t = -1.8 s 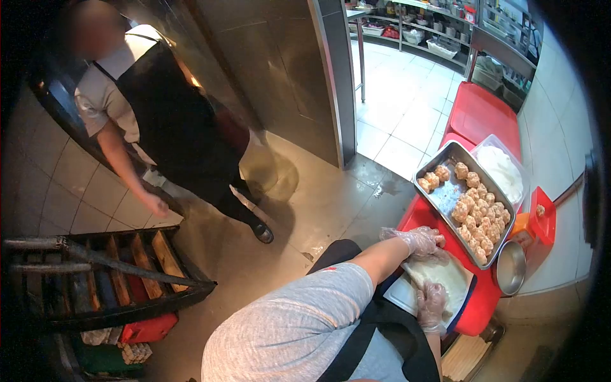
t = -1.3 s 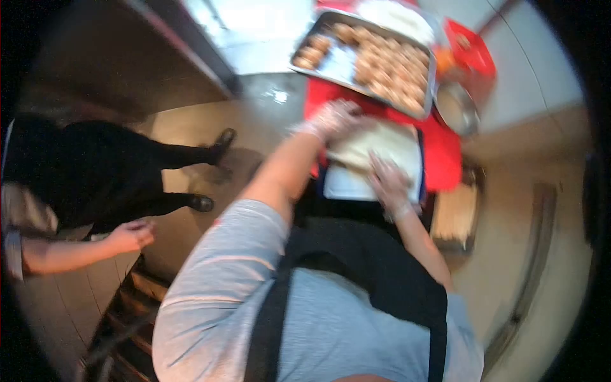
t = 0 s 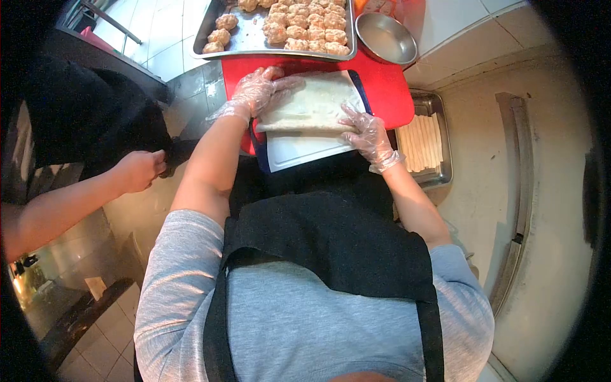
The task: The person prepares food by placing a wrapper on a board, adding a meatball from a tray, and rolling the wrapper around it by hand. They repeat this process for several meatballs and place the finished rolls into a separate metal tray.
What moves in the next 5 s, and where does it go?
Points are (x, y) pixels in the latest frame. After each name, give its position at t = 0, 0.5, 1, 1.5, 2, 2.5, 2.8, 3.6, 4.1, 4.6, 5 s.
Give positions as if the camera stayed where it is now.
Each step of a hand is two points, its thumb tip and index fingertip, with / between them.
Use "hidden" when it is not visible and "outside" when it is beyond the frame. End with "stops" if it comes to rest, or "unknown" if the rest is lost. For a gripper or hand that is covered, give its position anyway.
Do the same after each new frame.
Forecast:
white spring roll wrapper with filling: (307, 107) (311, 106) (313, 106) (314, 106) (313, 106) (316, 106) (314, 108) (299, 109) (307, 98) (315, 96) (311, 109)
left hand: (288, 93)/(297, 83) (286, 93)/(295, 82) (299, 97)/(311, 89) (295, 95)/(302, 83) (297, 93)/(301, 82) (316, 142)/(312, 126) (313, 140)/(309, 129) (280, 124)/(280, 116) (310, 119)/(308, 113) (304, 112)/(306, 105) (288, 128)/(293, 120)
right hand: (345, 136)/(342, 104) (354, 139)/(350, 118) (339, 136)/(338, 125) (299, 136)/(301, 124) (286, 135)/(287, 126) (326, 137)/(330, 130) (326, 138)/(330, 128) (324, 127)/(314, 116) (324, 117)/(318, 108) (329, 111)/(325, 101) (335, 123)/(330, 114)

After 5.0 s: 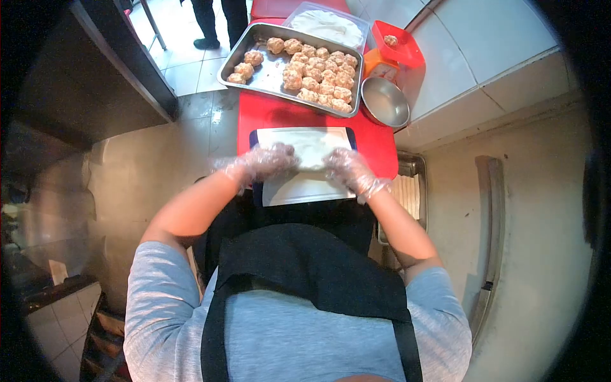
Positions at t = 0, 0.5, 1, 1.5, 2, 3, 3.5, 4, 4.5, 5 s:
white spring roll wrapper with filling: (310, 155) (310, 150) (304, 153) (301, 152) (297, 151) (299, 148) (303, 146) (318, 153) (309, 146) (311, 140)
left hand: (288, 167)/(293, 162) (302, 201)/(311, 168) (303, 203)/(313, 167) (302, 201)/(313, 169) (302, 202)/(312, 170) (303, 201)/(312, 172) (302, 202)/(311, 171) (298, 185)/(313, 165) (286, 158)/(288, 148) (296, 150)/(295, 139)
right hand: (328, 170)/(325, 162) (328, 170)/(328, 152) (366, 84)/(381, 76) (320, 168)/(318, 146) (306, 161)/(300, 144) (313, 155)/(312, 137) (298, 166)/(292, 154) (331, 181)/(340, 154) (324, 163)/(326, 161) (320, 155)/(320, 145)

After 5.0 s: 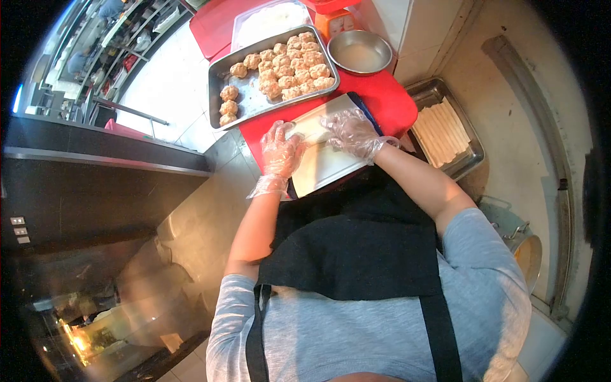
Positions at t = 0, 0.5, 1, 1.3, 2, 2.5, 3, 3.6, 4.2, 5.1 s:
white spring roll wrapper with filling: (313, 131) (312, 120) (323, 118) (291, 114) (289, 142) (290, 154) (288, 156) (288, 159) (286, 156) (288, 187)
left hand: (306, 148)/(299, 139) (303, 129)/(299, 121) (329, 125)/(321, 105) (303, 95)/(299, 99) (313, 134)/(305, 133) (319, 149)/(314, 134) (323, 150)/(310, 124) (322, 155)/(319, 136) (316, 148)/(305, 140) (320, 171)/(320, 159)
right hand: (328, 139)/(325, 130) (329, 123)/(330, 118) (338, 123)/(337, 109) (320, 130)/(313, 113) (304, 156)/(284, 128) (291, 165)/(276, 152) (289, 160)/(280, 156) (296, 171)/(279, 162) (308, 192)/(284, 161) (311, 193)/(284, 165)

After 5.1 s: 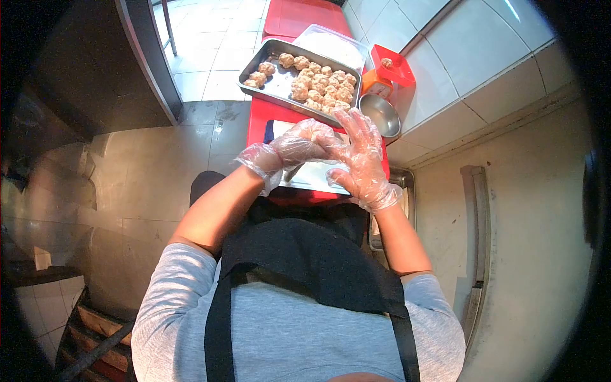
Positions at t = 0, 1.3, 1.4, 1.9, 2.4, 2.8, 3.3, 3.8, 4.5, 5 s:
white spring roll wrapper with filling: (305, 156) (317, 147) (315, 146) (317, 147) (313, 155) (313, 147) (318, 145) (307, 179) (339, 162) (319, 140)
left hand: (338, 160)/(337, 154) (336, 152)/(333, 145) (335, 153)/(333, 146) (340, 154)/(335, 147) (340, 161)/(339, 153) (337, 153)/(330, 149) (344, 164)/(340, 156) (338, 178)/(349, 163) (360, 206)/(354, 191) (337, 150)/(333, 138)
right hand: (326, 169)/(321, 138) (315, 170)/(315, 133) (319, 171)/(317, 136) (361, 148)/(337, 124) (330, 164)/(323, 133) (356, 165)/(334, 133) (349, 176)/(335, 132) (342, 188)/(326, 159) (345, 157)/(327, 147) (328, 142)/(316, 129)

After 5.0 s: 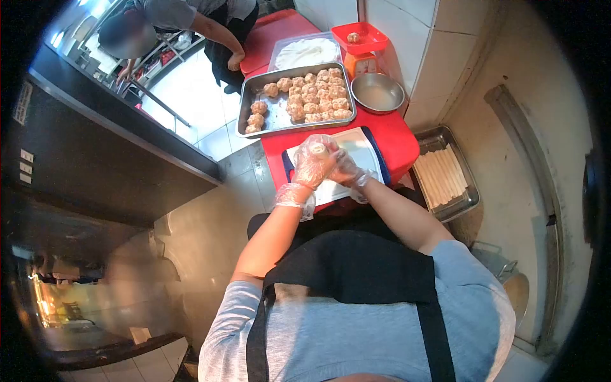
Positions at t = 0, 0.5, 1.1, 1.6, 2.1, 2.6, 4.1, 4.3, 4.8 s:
white spring roll wrapper with filling: (319, 155) (326, 154) (317, 153) (320, 159) (317, 161) (321, 159) (319, 165) stops
left hand: (340, 155)/(331, 145) (345, 159)/(340, 144) (345, 162)/(337, 142) (343, 168)/(336, 149) (334, 160)/(331, 142) (337, 163)/(334, 146) (335, 175)/(334, 162) stops
right hand: (324, 154)/(312, 145) (328, 160)/(321, 149) (317, 158)/(316, 153) (322, 160)/(314, 156) (316, 168)/(318, 166) (318, 166)/(309, 161) (317, 186)/(307, 164) (318, 177)/(312, 156) (331, 191)/(320, 167)

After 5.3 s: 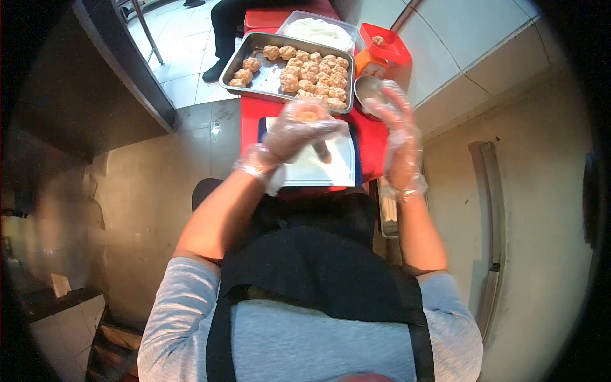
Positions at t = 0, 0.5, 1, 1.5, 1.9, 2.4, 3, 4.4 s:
white spring roll wrapper with filling: (315, 136) (312, 153) (305, 158) (393, 148) (386, 191) (382, 191) (381, 193) hidden
left hand: (328, 129)/(325, 127) (304, 162)/(306, 141) (281, 158)/(282, 147) (284, 107)/(286, 99) (281, 169)/(287, 156) (287, 174)/(291, 164) (273, 178)/(275, 162) (274, 133)/(272, 112)
right hand: (399, 137)/(371, 110) (328, 159)/(327, 139) (324, 163)/(325, 153) (390, 157)/(384, 150) (388, 182)/(390, 175) (384, 183)/(387, 177) (387, 205)/(386, 206) (320, 24)/(322, 24)

